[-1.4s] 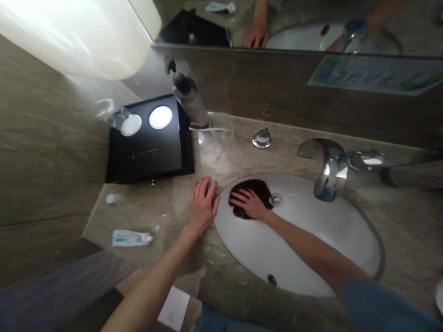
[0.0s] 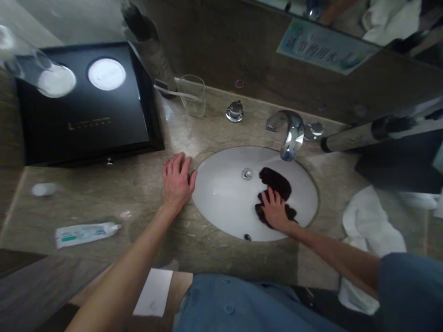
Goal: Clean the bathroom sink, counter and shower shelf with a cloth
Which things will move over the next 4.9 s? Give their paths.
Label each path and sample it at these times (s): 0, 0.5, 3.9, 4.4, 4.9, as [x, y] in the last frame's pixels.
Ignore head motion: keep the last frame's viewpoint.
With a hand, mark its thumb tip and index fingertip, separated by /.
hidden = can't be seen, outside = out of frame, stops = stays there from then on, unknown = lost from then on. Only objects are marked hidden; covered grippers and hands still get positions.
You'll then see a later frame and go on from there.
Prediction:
dark red cleaning cloth: [275, 195] [287, 191] [242, 200] [256, 173] [255, 178]
toothpaste tube: [87, 233] [87, 233] [87, 233] [87, 233] [81, 243]
small white toothpaste cap: [44, 189] [44, 189] [44, 189] [37, 195] [84, 226]
left hand: [195, 172]/[191, 158] [195, 172]/[191, 158] [113, 160]/[118, 165] [36, 197]/[25, 191] [88, 228]/[83, 216]
right hand: [262, 204]/[259, 190] [284, 203]/[278, 202] [233, 227]/[231, 212] [247, 182]/[247, 175] [256, 204]/[253, 189]

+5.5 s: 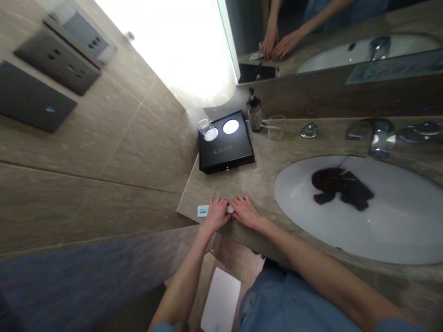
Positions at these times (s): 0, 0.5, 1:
toothpaste tube: [209, 211] [212, 212] [234, 205]
small white toothpaste cap: [230, 209] [228, 208] [253, 199]
left hand: [229, 213]/[228, 207] [231, 213]/[229, 206] [250, 204]/[248, 196]
right hand: [232, 213]/[229, 206] [229, 208]/[237, 210] [248, 196]/[248, 190]

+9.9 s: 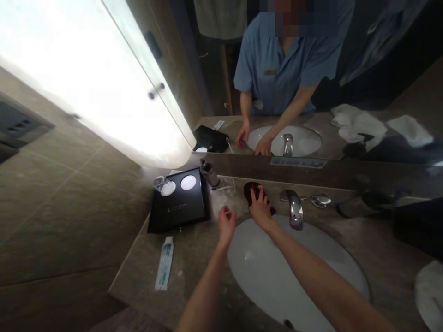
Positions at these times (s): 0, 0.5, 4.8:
left hand: [234, 212]/[230, 208] [228, 226]/[227, 226] unknown
right hand: [253, 206]/[252, 190] [250, 207]/[255, 195] outside

